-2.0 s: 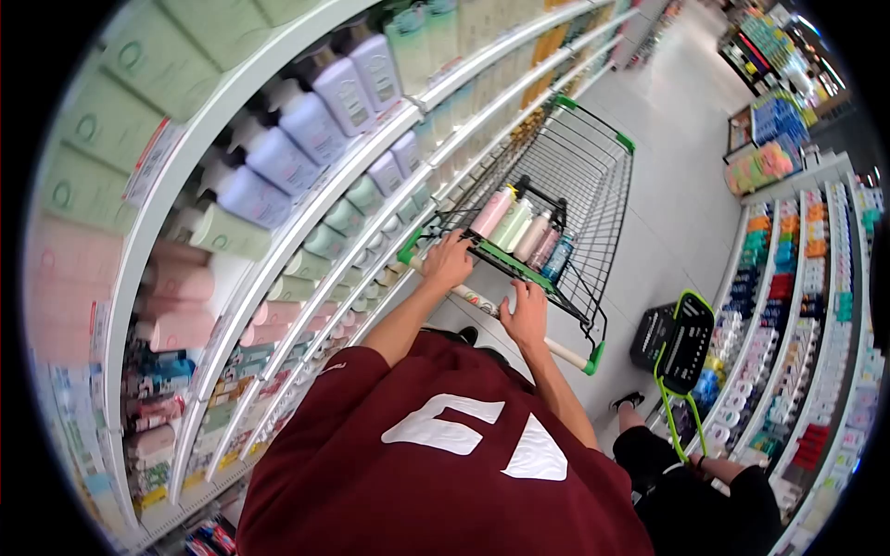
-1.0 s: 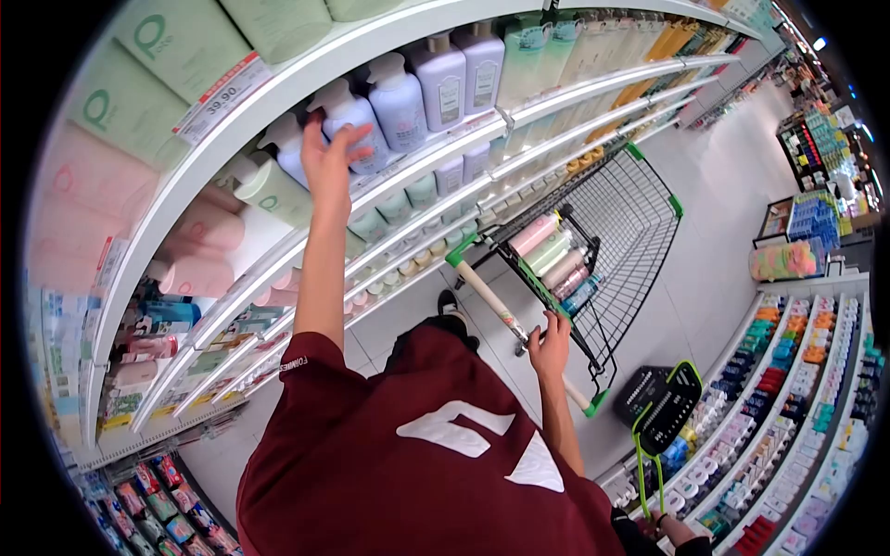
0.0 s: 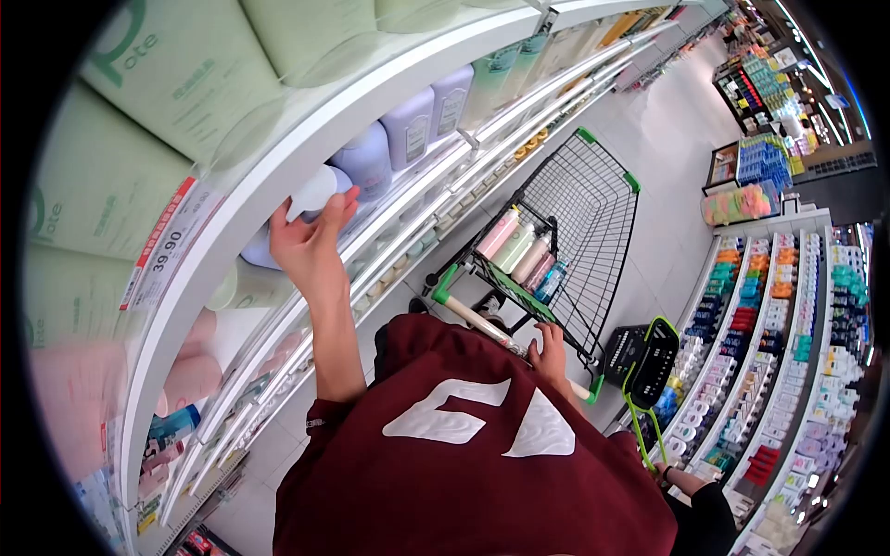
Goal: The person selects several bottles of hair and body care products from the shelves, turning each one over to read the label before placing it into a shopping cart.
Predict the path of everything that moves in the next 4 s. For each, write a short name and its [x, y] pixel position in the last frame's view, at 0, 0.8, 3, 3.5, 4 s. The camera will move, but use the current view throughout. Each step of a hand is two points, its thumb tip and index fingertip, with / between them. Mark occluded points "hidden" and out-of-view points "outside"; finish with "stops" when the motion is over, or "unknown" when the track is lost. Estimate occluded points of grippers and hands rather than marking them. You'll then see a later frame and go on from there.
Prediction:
round lavender bottle with white pump: [325, 199] [473, 298] [505, 285] stops
left hand: [341, 190]/[309, 172] [494, 311]/[492, 245] [507, 299]/[503, 263] unknown
right hand: [534, 339]/[539, 323] [472, 337]/[482, 252] [559, 273]/[516, 259] [560, 274]/[518, 260] unknown

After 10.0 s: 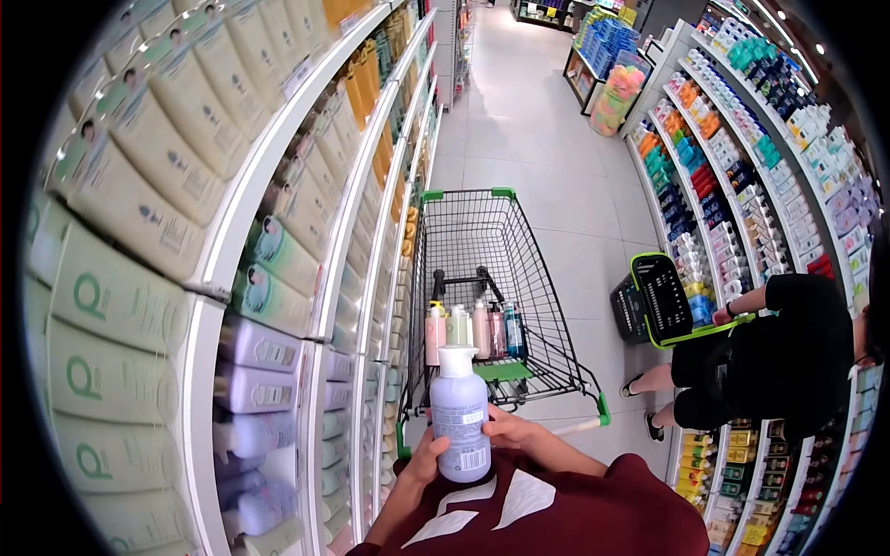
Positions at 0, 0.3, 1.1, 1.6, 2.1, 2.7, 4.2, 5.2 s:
round lavender bottle with white pump: [460, 420] [501, 339] [499, 307] [482, 290] [527, 241] stops
black wire shopping cart with green trim: [481, 302] [481, 302] [479, 300] [480, 288] [482, 279] [485, 256] [484, 236] [492, 233]
left hand: [439, 433]/[462, 413] [464, 383]/[454, 382] [452, 379]/[451, 376] [451, 370]/[449, 366] [450, 342]/[449, 345] [449, 309]/[446, 311] [246, 344]/[234, 336] [275, 349]/[243, 338]
right hand: [481, 421]/[447, 404] [493, 350]/[488, 347] [486, 322]/[507, 328] [482, 327]/[490, 318] [511, 320]/[511, 316] [510, 337]/[504, 311] [480, 325]/[487, 324] [492, 330]/[500, 328]

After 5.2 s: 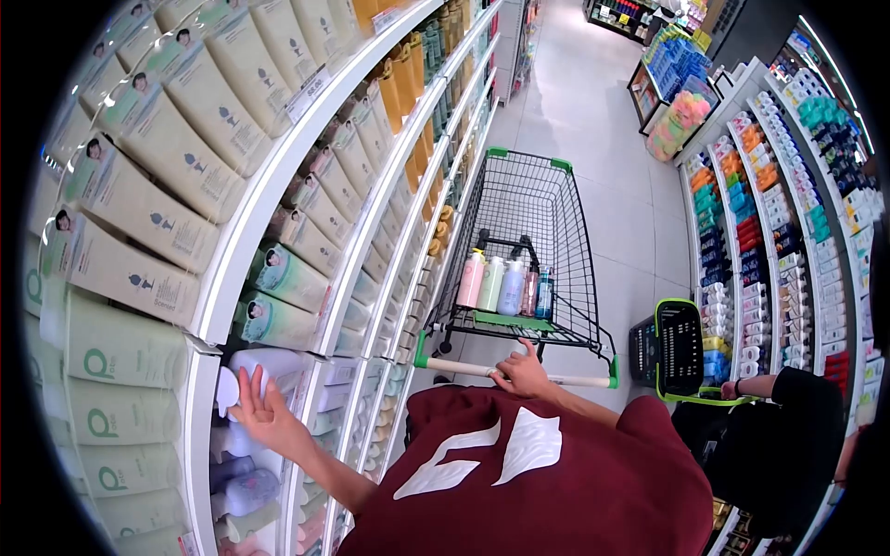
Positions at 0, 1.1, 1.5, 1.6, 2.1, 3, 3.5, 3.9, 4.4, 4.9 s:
square lilac pump bottle with gold collar: [261, 377] [549, 339] [604, 327] [615, 322] [620, 322] [615, 317] [627, 341] [624, 329] stops
black wire shopping cart with green trim: [520, 260] [546, 254] stops
left hand: [270, 381]/[242, 365] [592, 381]/[598, 356] [608, 342]/[607, 321] [613, 343]/[608, 314] [628, 345]/[613, 302] [634, 342]/[606, 295] [632, 347]/[630, 339] [635, 351]/[621, 322] [625, 352]/[615, 331] [625, 353]/[614, 332]
right hand: [494, 371]/[503, 370] [559, 365]/[557, 295] [622, 335]/[616, 295] [635, 325]/[620, 295] [650, 309]/[617, 305] [655, 335]/[651, 295] [668, 333]/[634, 307] [645, 313]/[642, 296] unknown

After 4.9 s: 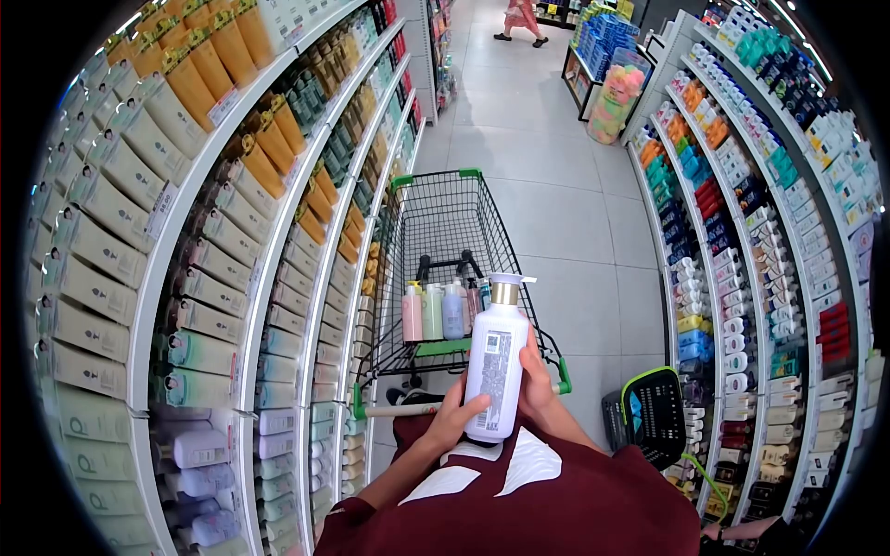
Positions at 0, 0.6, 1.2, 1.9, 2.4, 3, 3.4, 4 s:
square lilac pump bottle with gold collar: [496, 366] [493, 364] [479, 361] [482, 358] [476, 360] stops
left hand: [486, 395]/[487, 367] [492, 395]/[485, 365] [470, 394]/[477, 369] [477, 384]/[477, 366] [471, 383]/[473, 368] [469, 384]/[474, 369] [463, 381]/[473, 369] [443, 375]/[478, 371]
right hand: [525, 348]/[509, 310] [507, 348]/[515, 308] [508, 344]/[496, 316] [485, 338]/[484, 321] [496, 332]/[485, 315] [502, 329]/[488, 312] [501, 331]/[489, 311] [500, 345]/[494, 315]

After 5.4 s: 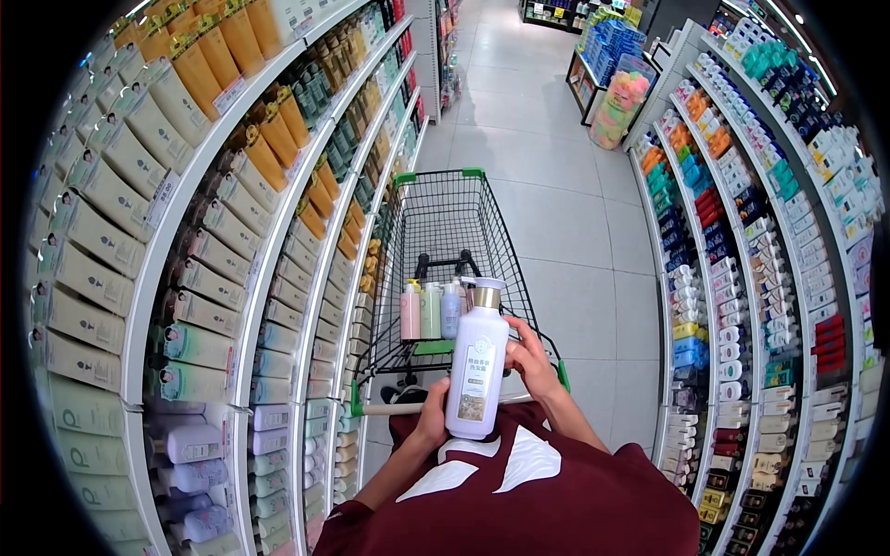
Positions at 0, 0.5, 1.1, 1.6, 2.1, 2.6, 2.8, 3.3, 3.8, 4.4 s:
square lilac pump bottle with gold collar: [477, 367] [474, 368] [473, 367] [474, 367] [477, 366] [477, 366] [481, 365] [525, 352] [523, 352] [482, 325]
left hand: [442, 374]/[477, 374] [440, 379]/[474, 374] [441, 375]/[475, 373] [440, 377]/[473, 372] [443, 374]/[473, 371] [448, 377]/[473, 370] [462, 384]/[471, 365] [455, 347]/[460, 333] [434, 368]/[427, 363] [438, 403]/[430, 385]
right hand: [507, 340]/[499, 319] [504, 345]/[497, 318] [502, 347]/[495, 317] [497, 356]/[497, 313] [502, 358]/[499, 313] [501, 358]/[497, 314] [492, 364]/[492, 313] [538, 347]/[513, 347] [529, 345]/[521, 346] [476, 311]/[479, 319]

